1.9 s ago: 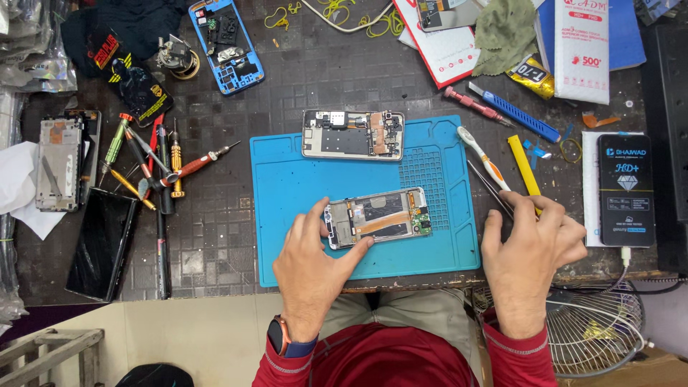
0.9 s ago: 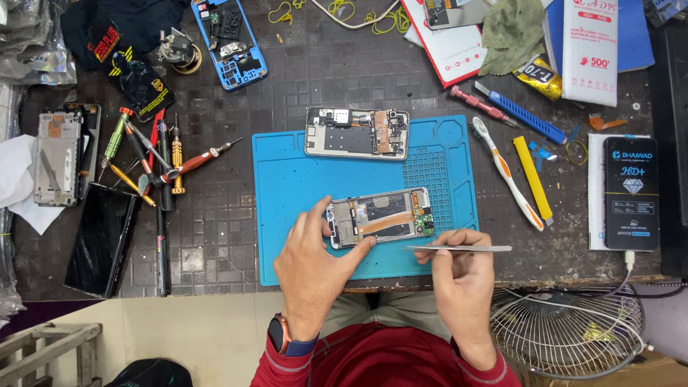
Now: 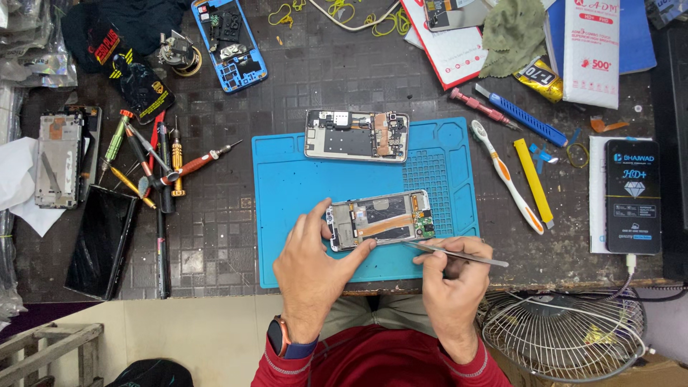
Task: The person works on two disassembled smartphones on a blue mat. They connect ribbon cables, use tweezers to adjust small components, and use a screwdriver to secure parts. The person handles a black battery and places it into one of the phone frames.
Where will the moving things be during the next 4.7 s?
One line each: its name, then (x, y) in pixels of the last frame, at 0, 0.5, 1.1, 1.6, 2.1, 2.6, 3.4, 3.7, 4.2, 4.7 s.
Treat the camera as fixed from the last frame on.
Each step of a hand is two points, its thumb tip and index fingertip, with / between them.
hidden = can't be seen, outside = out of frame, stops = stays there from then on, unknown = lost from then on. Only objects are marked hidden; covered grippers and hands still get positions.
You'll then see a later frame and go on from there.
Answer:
metal tweezers: (456, 253) (471, 257) (470, 260) (466, 262) (465, 257) (464, 256) (457, 258) stops
right hand: (436, 251)/(453, 244) (449, 250)/(465, 245) (449, 252)/(468, 248) (444, 253)/(461, 250) (444, 250)/(458, 244) (441, 252)/(458, 246) (434, 252)/(450, 247) stops

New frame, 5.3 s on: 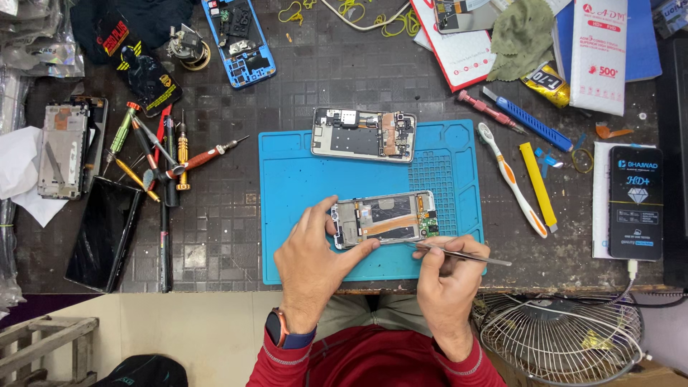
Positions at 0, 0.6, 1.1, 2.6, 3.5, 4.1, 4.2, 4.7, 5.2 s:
metal tweezers: (459, 254) (456, 256) (436, 257) (437, 253) (432, 254) (427, 255) (425, 255) (417, 259) (419, 258)
left hand: (378, 246)/(333, 198) (376, 255)/(334, 198) (373, 252)/(336, 198) (376, 252)/(338, 195) (374, 243)/(338, 194) (363, 246)/(338, 195) stops
right hand: (432, 248)/(450, 243) (428, 248)/(445, 244) (416, 253)/(432, 248) (414, 249)/(432, 245) (411, 249)/(430, 245) (404, 251)/(423, 244) (403, 250)/(422, 245) (394, 253)/(414, 248) (397, 255)/(416, 248)

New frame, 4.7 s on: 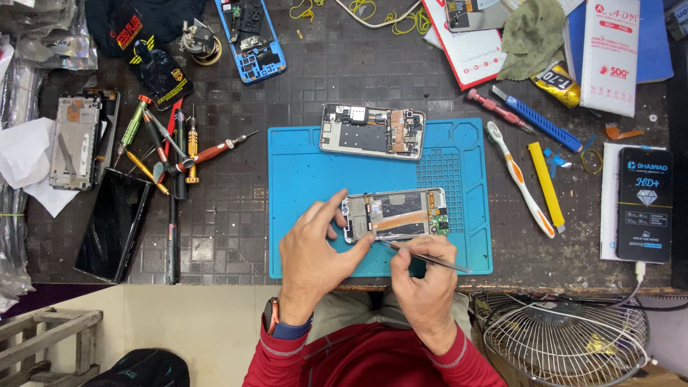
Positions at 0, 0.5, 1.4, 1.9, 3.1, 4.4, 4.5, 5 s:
metal tweezers: (423, 256) (424, 255) (421, 253) hidden hidden (445, 191) (438, 194) (433, 187)
phone frame with orange ribbon cable: (394, 215) (394, 215) (396, 215) (395, 215) (395, 216) (409, 208) (403, 213) (380, 219)
left hand: (371, 240)/(344, 191) (367, 238)/(346, 191) (367, 234)/(345, 192) (365, 237)/(345, 192) (367, 245)/(346, 187) (365, 243)/(355, 206) (376, 244)/(375, 216) (370, 233)/(373, 218)
right hand: (400, 250)/(420, 245) (402, 251)/(421, 245) (398, 250)/(415, 243) (419, 269)/(423, 268) (387, 262)/(371, 235) (426, 203)/(419, 205) (419, 206)/(416, 209) (426, 200)/(426, 200)

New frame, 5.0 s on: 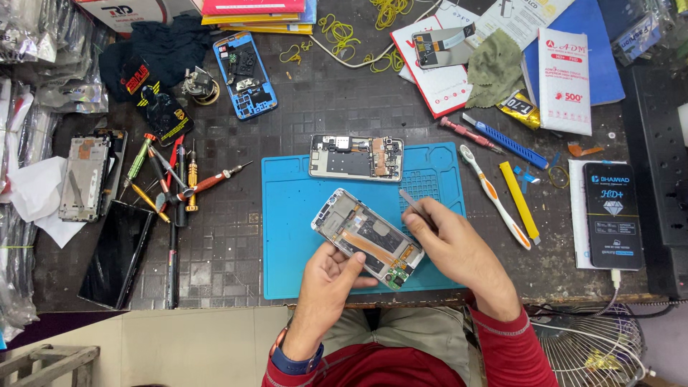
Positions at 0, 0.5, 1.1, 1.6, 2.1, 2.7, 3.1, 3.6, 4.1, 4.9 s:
metal tweezers: (415, 207) (450, 205) (454, 201) stops
phone frame with orange ribbon cable: (368, 239) (355, 234) (362, 246) (368, 234) stops
small black speaker module: (337, 143) (337, 143) (337, 143) (337, 143) (340, 141) (350, 137) (353, 178) (354, 162) (345, 152) (341, 157)
left hand: (360, 253)/(363, 239) (350, 249)/(352, 237) (369, 274)/(369, 275) (373, 277)/(369, 281) (337, 156)/(335, 127) (346, 141)/(342, 134) (360, 182)/(355, 165) (354, 171)/(354, 156) (342, 165)/(346, 150) (338, 170)/(339, 154)
right hand: (410, 219)/(411, 221) (422, 228)/(434, 204) (381, 286)/(385, 215) (392, 267)/(385, 205) (395, 271)/(385, 211) (393, 270)/(385, 211) (392, 269)/(385, 212) (372, 172)/(377, 153) (352, 150)/(358, 145) (348, 153)/(356, 151)

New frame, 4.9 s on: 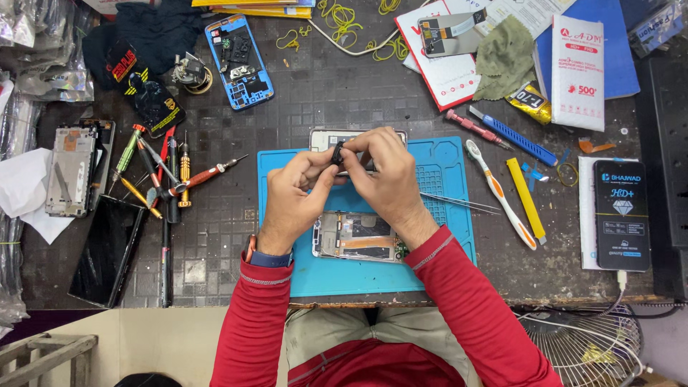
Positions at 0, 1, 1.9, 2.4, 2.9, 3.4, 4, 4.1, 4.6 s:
small black speaker module: (338, 156) (320, 150) (327, 157) (331, 156) (320, 156) (324, 156) (329, 158) stops
left hand: (334, 168)/(336, 152) (321, 153)/(321, 137) (331, 159)/(332, 144) (333, 162)/(334, 145) (324, 157)/(323, 140) (325, 157)/(324, 144) (334, 162)/(331, 148) stops

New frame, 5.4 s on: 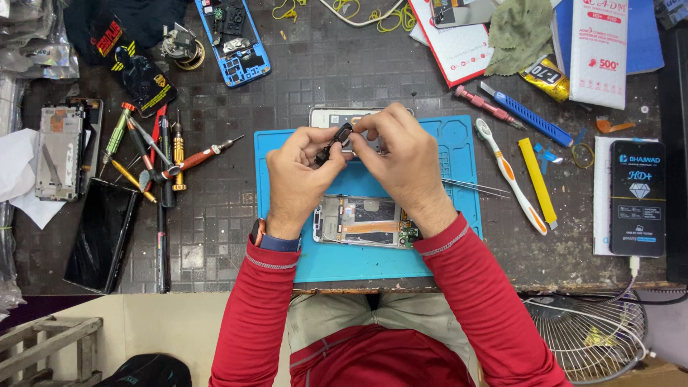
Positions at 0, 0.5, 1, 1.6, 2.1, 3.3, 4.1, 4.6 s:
metal tweezers: (468, 187) (468, 187) (468, 187) (468, 187) (513, 172) (453, 186) stops
small black speaker module: (334, 142) (336, 148) (326, 142) (319, 142) (348, 150) (379, 177) stops
left hand: (339, 145)/(337, 130) (343, 151)/(339, 135) (330, 143)/(327, 126) (319, 140)/(320, 130) (341, 156)/(355, 140) (381, 181)/(402, 164) (378, 177)/(402, 170) (375, 180)/(402, 172)
right hand: (355, 135)/(359, 126) (354, 140)/(360, 131) (375, 132)/(381, 129) (459, 184)/(464, 164) (500, 180)/(507, 176) (412, 186)/(434, 177) (409, 185)/(421, 175) (412, 184)/(420, 176)

